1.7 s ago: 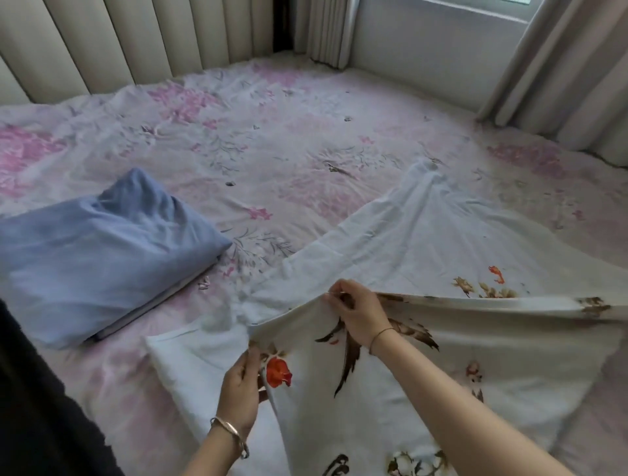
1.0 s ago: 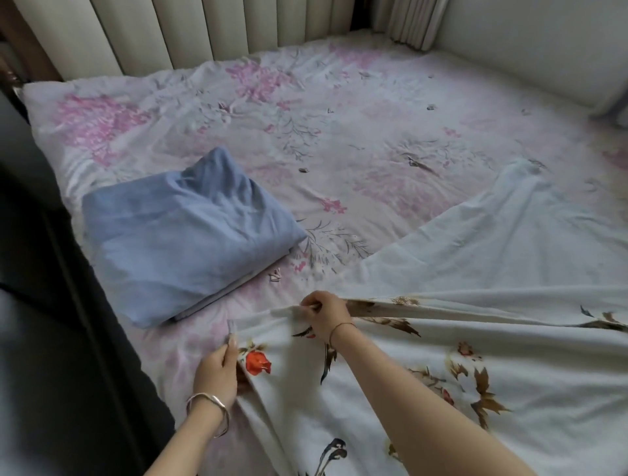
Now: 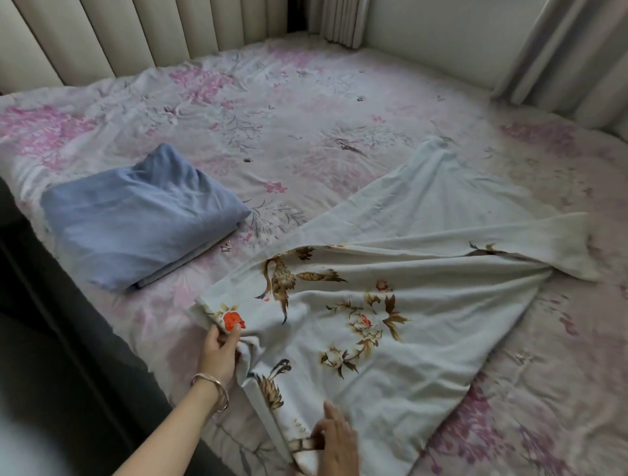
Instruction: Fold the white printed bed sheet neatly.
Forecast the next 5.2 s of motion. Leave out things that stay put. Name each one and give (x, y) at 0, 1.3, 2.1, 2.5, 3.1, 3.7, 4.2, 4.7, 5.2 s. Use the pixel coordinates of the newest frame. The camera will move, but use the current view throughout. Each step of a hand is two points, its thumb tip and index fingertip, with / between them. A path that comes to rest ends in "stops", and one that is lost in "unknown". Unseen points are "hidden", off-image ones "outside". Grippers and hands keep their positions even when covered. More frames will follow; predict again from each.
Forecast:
white printed bed sheet: (397, 290) (466, 368) (459, 380) (456, 377) (477, 363) stops
left hand: (238, 324)/(239, 323) outside outside outside outside unknown
right hand: (309, 439)/(308, 439) outside outside outside unknown

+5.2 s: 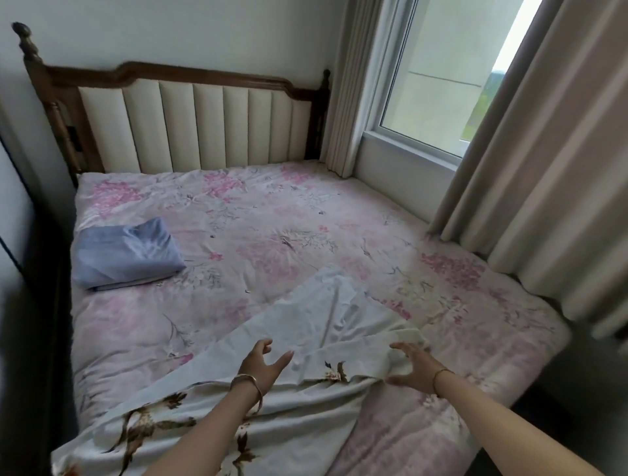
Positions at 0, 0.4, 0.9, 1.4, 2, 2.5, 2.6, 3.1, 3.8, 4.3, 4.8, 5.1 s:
white printed bed sheet: (270, 402) (270, 402) (270, 402) (277, 374) (306, 370) (305, 349) (301, 353) (313, 346) (318, 330) (322, 324) (314, 328) (315, 326)
left hand: (291, 351)/(272, 340) (310, 342)/(292, 333) (346, 347)/(325, 336) (347, 364)/(329, 353) (317, 346)/(324, 343) (300, 313)/(300, 309) (295, 319)/(291, 315) (292, 322)/(280, 315) (294, 300)/(294, 298) (298, 297)/(298, 298) (290, 291)/(290, 291) (301, 293)/(289, 291)
right hand: (377, 381)/(389, 345) (371, 367)/(378, 343) (378, 352)/(372, 340) (360, 372)/(359, 357) (364, 321)/(361, 320) (362, 285)/(360, 277) (364, 299)/(364, 285) (365, 299)/(366, 301) (345, 281)/(349, 279) (348, 283)/(355, 283) (345, 275)/(350, 275) (354, 278)/(361, 289)

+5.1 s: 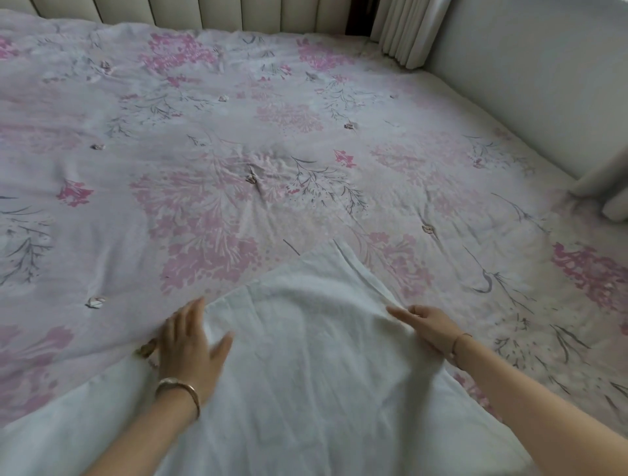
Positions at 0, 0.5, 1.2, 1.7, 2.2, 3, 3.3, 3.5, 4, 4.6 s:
white printed bed sheet: (260, 402) (226, 424) (239, 458) (248, 470) (250, 459) (236, 466) outside outside outside outside
left hand: (226, 327)/(204, 310) (310, 399)/(292, 346) (304, 381)/(297, 349) (349, 409)/(330, 357) (346, 404)/(323, 354) (333, 387)/(320, 348) outside/(340, 429) outside/(338, 431) outside unknown
right hand: (382, 307)/(397, 327) (438, 405)/(437, 400) outside/(506, 474) (475, 439)/(493, 445) (454, 382)/(459, 402) (538, 433)/(525, 387) outside outside/(502, 459) outside unknown

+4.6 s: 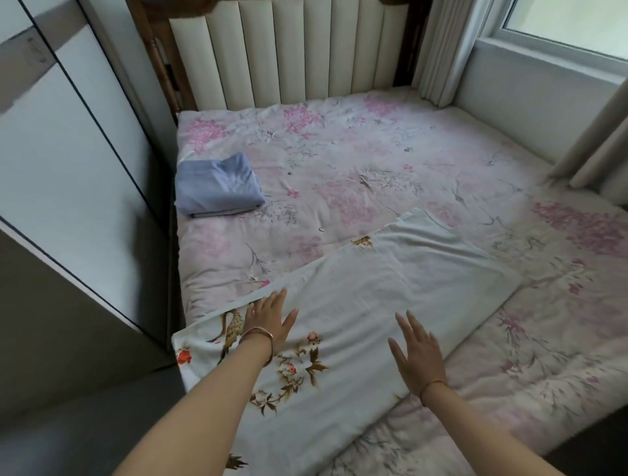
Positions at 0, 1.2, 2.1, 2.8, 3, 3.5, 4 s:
white printed bed sheet: (339, 329) (339, 340) (340, 353) (324, 347) (315, 343) (299, 347) (288, 343)
left hand: (294, 307)/(283, 284) (208, 315)/(210, 301) (227, 303)/(220, 308) (211, 317)/(208, 308) (193, 332)/(192, 326) (182, 345)/(180, 347) (195, 382)/(218, 362)
right hand: (390, 339)/(397, 312) (232, 373)/(275, 360) (219, 357)/(255, 360) (193, 355)/(221, 342) (191, 390)/(209, 374) (200, 441)/(215, 432) outside

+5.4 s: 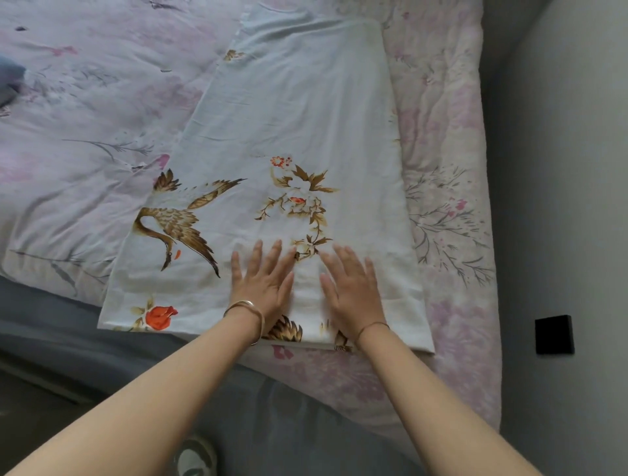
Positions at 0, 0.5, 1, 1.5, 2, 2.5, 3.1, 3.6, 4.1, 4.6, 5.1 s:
white printed bed sheet: (289, 177) (289, 177) (287, 183) (285, 141) (299, 17) (313, 19) (323, 84) (315, 127) (311, 150) (311, 161) (311, 177)
left hand: (289, 276)/(292, 241) (226, 257)/(207, 225) (248, 349)/(273, 292) (191, 228)/(195, 232) unknown
right hand: (321, 273)/(319, 247) (381, 293)/(392, 257) (353, 343)/(335, 299) (401, 240)/(437, 260) unknown

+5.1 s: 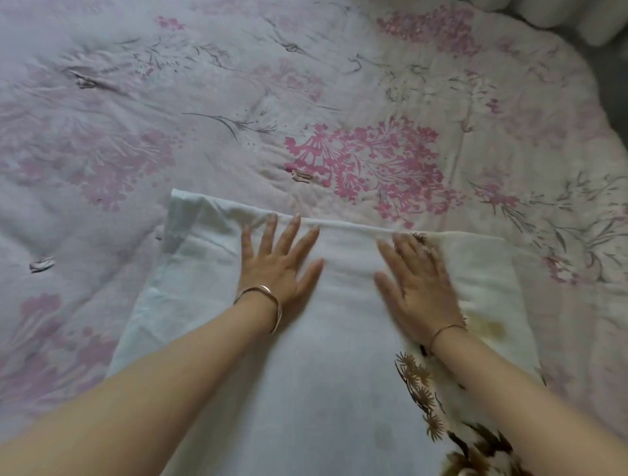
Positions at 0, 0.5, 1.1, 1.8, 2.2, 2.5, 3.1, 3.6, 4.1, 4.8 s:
white printed bed sheet: (339, 353) (339, 353) (339, 353) (339, 353) (322, 367) (324, 381) outside outside outside outside
left hand: (319, 261)/(317, 220) (304, 410)/(301, 359) outside outside outside outside unknown
right hand: (379, 272)/(378, 238) (354, 417)/(355, 363) outside outside outside outside unknown

